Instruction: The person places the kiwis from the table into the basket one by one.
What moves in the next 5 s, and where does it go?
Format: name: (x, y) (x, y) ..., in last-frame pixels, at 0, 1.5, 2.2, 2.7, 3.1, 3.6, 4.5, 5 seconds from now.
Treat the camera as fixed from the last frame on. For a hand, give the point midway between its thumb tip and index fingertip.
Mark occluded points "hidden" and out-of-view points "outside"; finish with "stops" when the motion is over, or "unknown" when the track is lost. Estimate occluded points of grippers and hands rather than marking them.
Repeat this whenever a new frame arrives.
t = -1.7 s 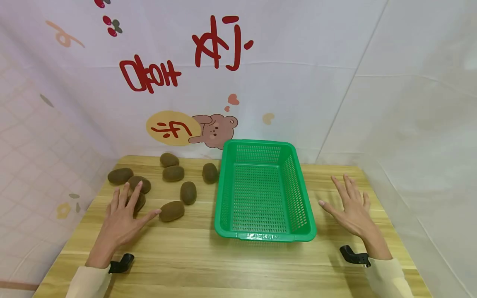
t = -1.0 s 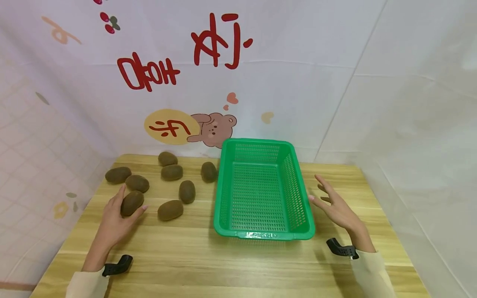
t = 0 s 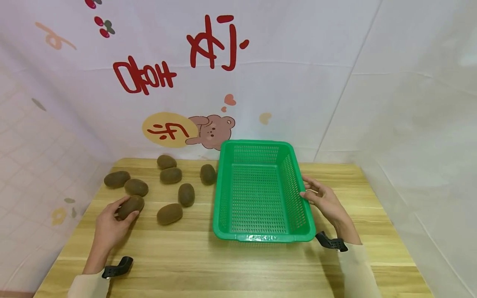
brown kiwi: (130, 207) (149, 192) (169, 183) (187, 177) (202, 172) (220, 172) (242, 222) (242, 222)
left hand: (131, 205) (151, 191) (171, 184) (189, 178) (205, 173) (225, 172) (223, 179) (199, 181)

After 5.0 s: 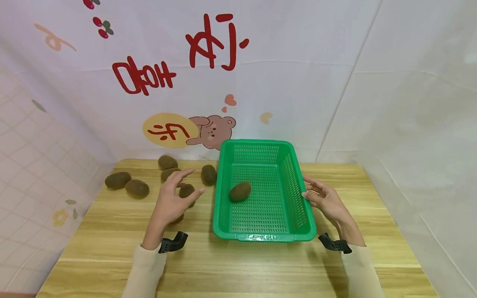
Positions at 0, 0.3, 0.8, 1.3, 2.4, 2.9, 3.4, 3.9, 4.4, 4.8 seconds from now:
brown kiwi: (170, 215) (170, 215) (170, 215) (170, 215) (167, 211) (171, 199) (178, 189) (190, 186) (204, 184) (216, 182)
left hand: (199, 182) (189, 185) (178, 197) (177, 208) (174, 206) (176, 196) (181, 183) (190, 181) (205, 180) (219, 178)

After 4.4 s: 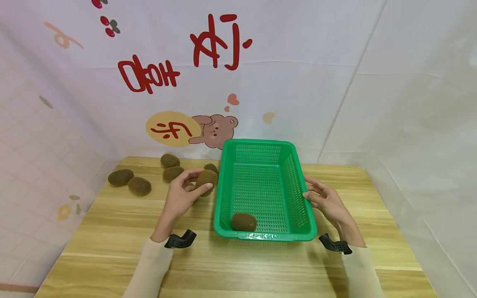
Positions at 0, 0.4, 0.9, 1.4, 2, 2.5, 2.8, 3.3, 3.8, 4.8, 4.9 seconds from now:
brown kiwi: (206, 182) (218, 180) (233, 177) (277, 185) stops
left hand: (207, 178) (221, 177) (236, 176) (242, 177) (222, 171) (207, 172) (200, 174) (194, 181) (192, 189) stops

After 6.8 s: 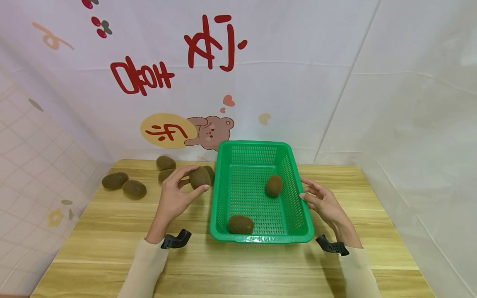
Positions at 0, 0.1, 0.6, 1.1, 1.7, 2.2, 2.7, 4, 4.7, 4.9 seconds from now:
brown kiwi: (200, 179) (202, 178) (212, 177) (223, 178) (273, 203) stops
left hand: (203, 178) (204, 178) (216, 176) (229, 179) (227, 176) (215, 171) (197, 167) (153, 170) (133, 178) (134, 180)

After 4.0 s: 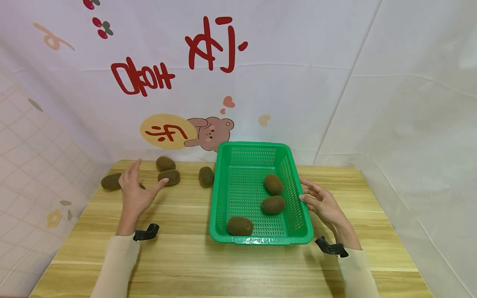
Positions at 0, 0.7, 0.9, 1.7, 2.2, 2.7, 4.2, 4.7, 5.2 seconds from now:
brown kiwi: (134, 190) (134, 190) (133, 190) (134, 190) (137, 189) (142, 186) (173, 180) (185, 177) (201, 176)
left hand: (152, 170) (133, 178) (133, 181) (131, 187) (134, 186) (140, 184) (172, 179) (186, 176) (201, 175)

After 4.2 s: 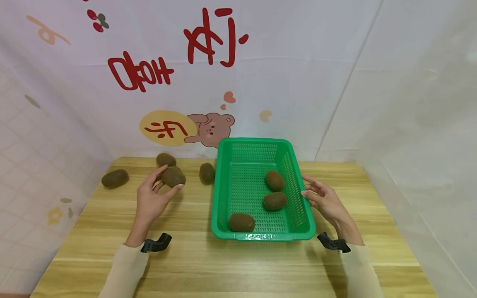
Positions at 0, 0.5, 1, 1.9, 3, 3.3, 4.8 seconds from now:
brown kiwi: (173, 177) (186, 174) (201, 173) (223, 178) (250, 204) stops
left hand: (173, 176) (187, 174) (201, 172) (226, 178) (205, 169) (190, 165) (126, 157)

